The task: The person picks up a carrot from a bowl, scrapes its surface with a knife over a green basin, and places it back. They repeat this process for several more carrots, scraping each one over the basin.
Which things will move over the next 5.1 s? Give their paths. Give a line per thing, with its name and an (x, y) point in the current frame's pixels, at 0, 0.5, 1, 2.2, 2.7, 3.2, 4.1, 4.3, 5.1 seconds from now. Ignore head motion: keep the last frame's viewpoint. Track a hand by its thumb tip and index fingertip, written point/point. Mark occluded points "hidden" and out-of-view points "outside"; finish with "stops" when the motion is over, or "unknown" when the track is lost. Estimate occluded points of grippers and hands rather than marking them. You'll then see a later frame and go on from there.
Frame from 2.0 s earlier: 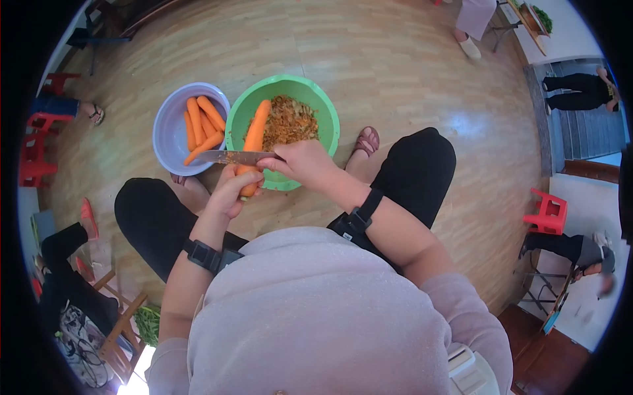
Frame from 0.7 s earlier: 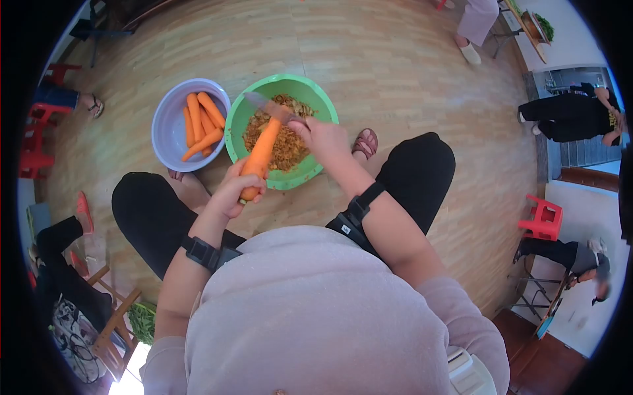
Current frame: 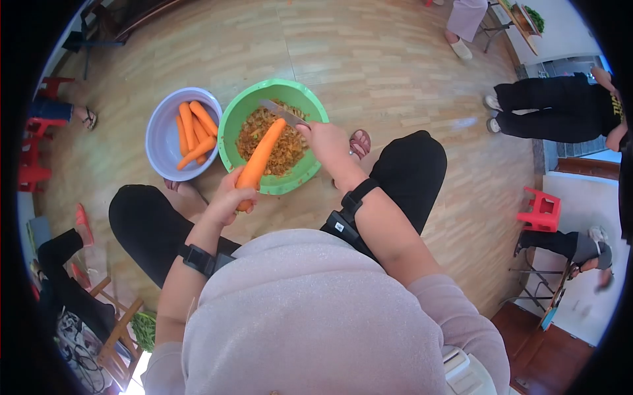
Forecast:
large orange carrot: (259, 160) (254, 155) (256, 155) (261, 156) (246, 150) (244, 153) (251, 156) (242, 156) (237, 153)
steel kitchen knife: (291, 118) (289, 112) (289, 104) (289, 118) (240, 162) (243, 160) (290, 117) (281, 111) (235, 159)
left hand: (256, 193)/(258, 174) (252, 187)/(257, 167) (242, 185)/(256, 159) (267, 185)/(264, 166) (257, 183)/(250, 161) (252, 185)/(247, 164) (251, 187)/(251, 166) (249, 178)/(253, 167) (234, 173)/(246, 168)
right hand: (296, 126)/(311, 134) (296, 123)/(310, 131) (298, 119)/(312, 127) (288, 128)/(291, 142) (260, 166)/(278, 166) (261, 166)/(282, 165) (296, 128)/(311, 133) (291, 126)/(306, 134) (254, 164)/(273, 164)

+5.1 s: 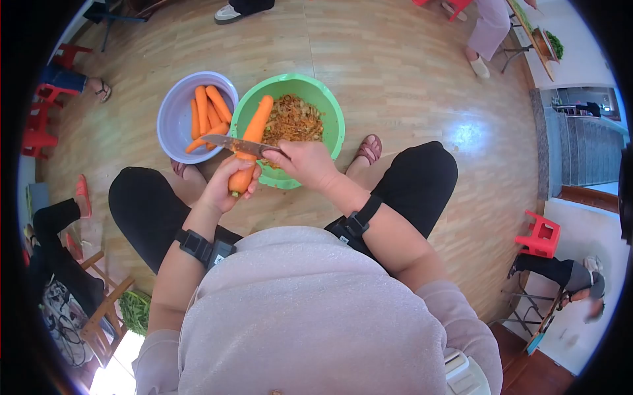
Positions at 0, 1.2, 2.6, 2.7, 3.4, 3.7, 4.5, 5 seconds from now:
large orange carrot: (252, 141) (256, 145) (272, 154) (271, 146) (254, 139) (265, 154) (269, 154) (263, 152)
steel kitchen knife: (249, 147) (252, 152) (300, 114) (308, 117) (300, 101) (286, 110) (303, 104) (302, 96)
left hand: (247, 161)/(260, 158) (262, 175)/(260, 163) (260, 186)/(257, 165) (258, 184)/(257, 162) (254, 176)/(252, 158) (262, 180)/(263, 163) (253, 182)/(271, 172) (247, 180)/(271, 171)
right hand: (268, 155)/(287, 157) (269, 160)/(291, 162) (308, 126)/(321, 137) (314, 126)/(327, 137) (310, 117)/(320, 128) (296, 124)/(308, 130) (311, 118)/(323, 128) (309, 112)/(312, 124)

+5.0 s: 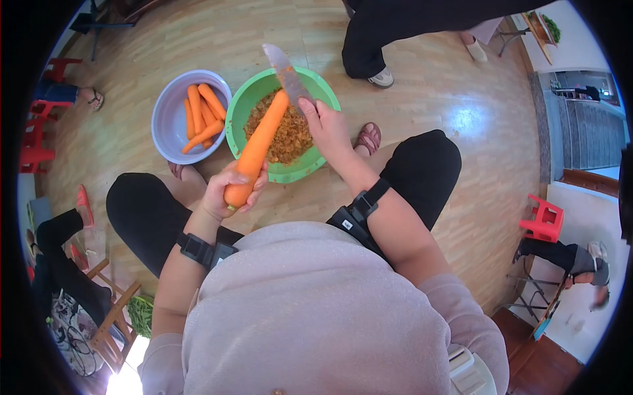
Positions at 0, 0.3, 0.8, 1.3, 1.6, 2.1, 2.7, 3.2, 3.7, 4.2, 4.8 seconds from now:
large orange carrot: (257, 148) (264, 150) (265, 152) (265, 150) (262, 145) (272, 144) (267, 125) (227, 141) (249, 164) stops
steel kitchen knife: (294, 88) (311, 74) (302, 101) (303, 109) (312, 92) (298, 107) (305, 90) (256, 122) (253, 140) stops
left hand: (242, 178)/(266, 167) (252, 187)/(269, 170) (256, 188)/(266, 173) (258, 189)/(266, 171) (260, 184)/(261, 158) (258, 180)/(255, 153) (239, 149)/(228, 141) (232, 132)/(232, 122) (262, 165)/(257, 153) (263, 164)/(258, 159) (258, 160)/(259, 156)
right hand: (302, 104)/(306, 116) (317, 92)/(322, 105) (311, 112)/(326, 122) (308, 115)/(324, 125) (312, 107)/(319, 118) (308, 99)/(296, 125) (290, 119)/(295, 117) (261, 144)/(266, 141) (271, 148)/(290, 149) stops

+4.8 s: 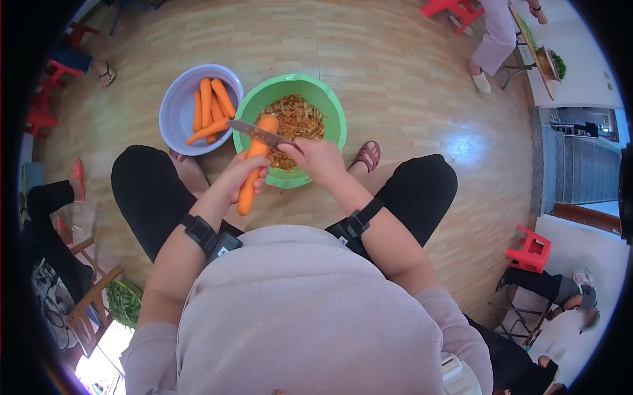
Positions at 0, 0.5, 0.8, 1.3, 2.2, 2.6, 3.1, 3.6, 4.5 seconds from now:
steel kitchen knife: (265, 136) (269, 131) (291, 120) (282, 121) (276, 128) (294, 121) (287, 124) (267, 146) (295, 120)
left hand: (267, 160)/(267, 157) (266, 159)/(266, 159) (265, 161)/(267, 160) (269, 164)/(270, 164) (269, 161)/(274, 160) (271, 171)/(273, 164) stops
right hand: (284, 146)/(299, 152) (285, 143)/(302, 148) (300, 133)/(315, 141) (295, 136)/(311, 143) (288, 141)/(305, 148) (303, 132)/(317, 141) (297, 137)/(313, 144) (281, 153)/(298, 156) (305, 132)/(320, 143)

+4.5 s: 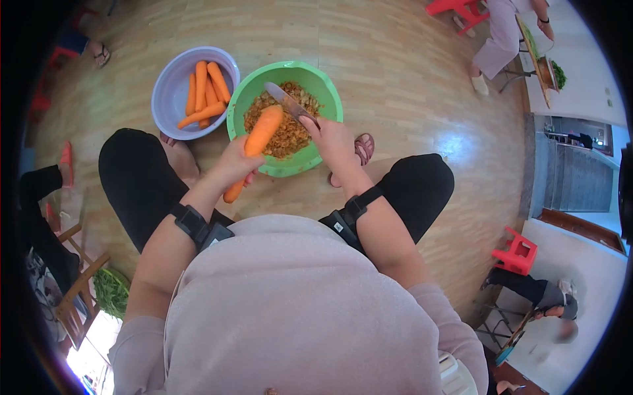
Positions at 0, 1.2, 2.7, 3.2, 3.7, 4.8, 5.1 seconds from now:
steel kitchen knife: (294, 108) (288, 111) (268, 121) (280, 113) (289, 109) (291, 109) (259, 138)
right hand: (304, 121)/(317, 132) (297, 123)/(312, 136) (283, 132)/(295, 140) (289, 128)/(307, 136) (297, 124)/(313, 132) (301, 122)/(316, 133) (273, 144)/(291, 148)

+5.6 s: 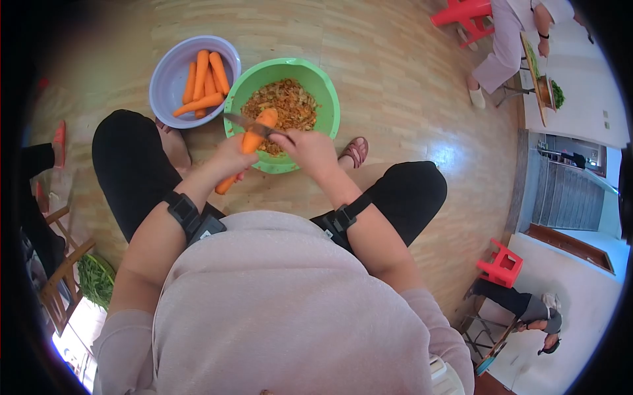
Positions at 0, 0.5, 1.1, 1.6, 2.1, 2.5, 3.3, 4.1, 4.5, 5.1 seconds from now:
steel kitchen knife: (260, 128) (289, 107) (280, 106) (284, 109) (281, 111) (255, 129) (290, 107) (258, 128) (280, 114) (281, 113)
right hand: (275, 138)/(291, 145) (297, 122)/(310, 135) (292, 123)/(302, 132) (293, 124)/(306, 133) (290, 125)/(306, 135) (272, 137)/(291, 142) (298, 120)/(310, 132) (273, 138)/(290, 145) (292, 126)/(307, 136) (292, 127)/(307, 135)

